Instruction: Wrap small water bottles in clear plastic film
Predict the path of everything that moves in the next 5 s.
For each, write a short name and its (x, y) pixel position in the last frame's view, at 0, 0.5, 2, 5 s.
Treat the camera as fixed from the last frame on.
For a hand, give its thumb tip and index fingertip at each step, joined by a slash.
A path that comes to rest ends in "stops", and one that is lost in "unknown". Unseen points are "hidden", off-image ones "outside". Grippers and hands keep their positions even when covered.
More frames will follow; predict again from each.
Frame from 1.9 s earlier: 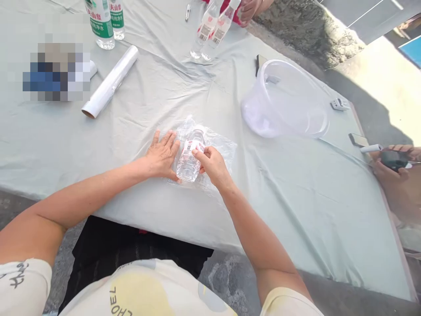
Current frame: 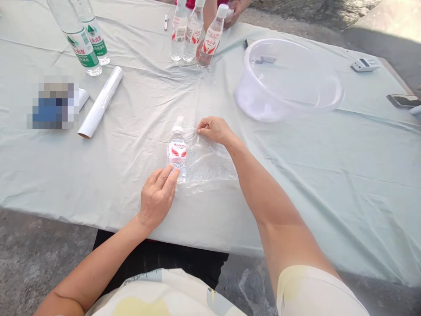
small red-label water bottle: (177, 154) (181, 153) (203, 156) (229, 163)
clear plastic film sheet: (204, 160) (206, 159) (217, 151) (231, 164)
left hand: (170, 181)/(180, 174) (180, 179)/(192, 177) (213, 184)/(215, 187) (225, 184)/(223, 193)
right hand: (199, 132)/(197, 132) (200, 127)/(194, 124) (210, 144)/(209, 147) unknown

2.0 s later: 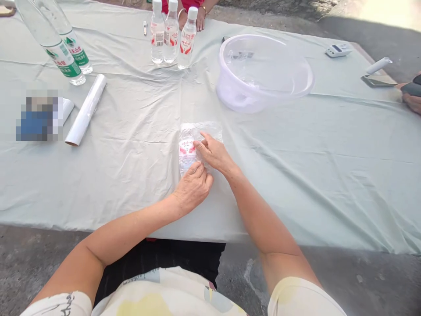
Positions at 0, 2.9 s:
small red-label water bottle: (187, 151) (209, 154)
clear plastic film sheet: (201, 145) (211, 155)
left hand: (201, 177)/(204, 180) (211, 175)/(210, 184)

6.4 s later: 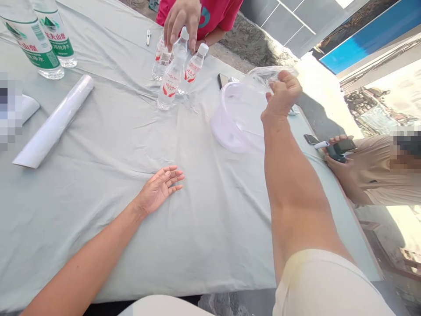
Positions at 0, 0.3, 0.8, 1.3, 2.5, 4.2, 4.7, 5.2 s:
clear plastic film sheet: (264, 79) (206, 157) (181, 183) (185, 203) (189, 204) (203, 231) (172, 221) (163, 222)
left hand: (171, 171)/(176, 168) (160, 165)/(176, 170) (172, 186)/(171, 164) (174, 191)/(169, 172) (177, 194)/(173, 193) (197, 233)/(204, 233) (136, 242)/(129, 245) (136, 242)/(118, 245)
right hand: (266, 79)/(257, 74) (181, 197)/(175, 186) (220, 191)/(208, 190) (203, 190)/(200, 192) (170, 233)/(163, 203) unknown

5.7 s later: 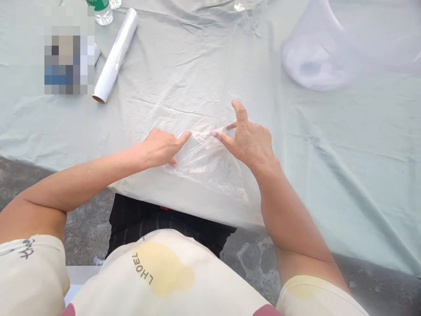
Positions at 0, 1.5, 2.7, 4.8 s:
clear plastic film sheet: (204, 160) (224, 178) (215, 156) (215, 156)
left hand: (174, 163)/(184, 138) (172, 169)/(198, 171) (172, 174)/(199, 147) (175, 177)/(196, 129)
right hand: (210, 131)/(228, 109) (214, 174)/(217, 161) (212, 136)/(200, 134) unknown

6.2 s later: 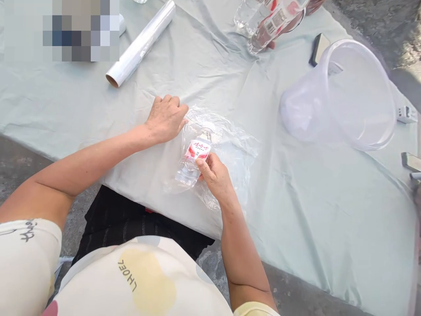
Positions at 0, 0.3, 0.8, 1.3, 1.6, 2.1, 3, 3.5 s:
clear plastic film sheet: (214, 158) (218, 159) (216, 160) (220, 165) (223, 159) (235, 160) (266, 169) (265, 172)
small red-label water bottle: (196, 156) (198, 158) (201, 159) (207, 160) (216, 159) (226, 162) (267, 174) (258, 170)
left hand: (184, 122)/(182, 119) (176, 166)/(172, 169) (186, 184)/(182, 177) (188, 184)/(186, 188) (216, 198)/(215, 201) (230, 209)/(240, 193) (274, 216)/(273, 214) unknown
right hand: (195, 157)/(195, 159) (199, 158)/(201, 150) (200, 134)/(201, 138) (212, 133)/(215, 142) (225, 138)/(231, 140) (253, 157)/(247, 154) (300, 165)/(293, 159) (261, 142)/(264, 142)

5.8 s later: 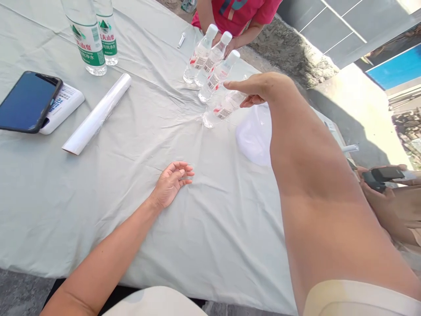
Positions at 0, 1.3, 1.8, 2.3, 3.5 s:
clear plastic film sheet: (224, 105) (256, 63) hidden hidden hidden
small red-label water bottle: (224, 105) (252, 69) hidden hidden hidden
clear plastic film sheet: hidden hidden (300, 141) hidden (215, 212)
left hand: (187, 170)/(187, 166) (189, 171)/(189, 167) (190, 174)/(189, 168) (188, 176)/(187, 170) (211, 202)/(199, 201)

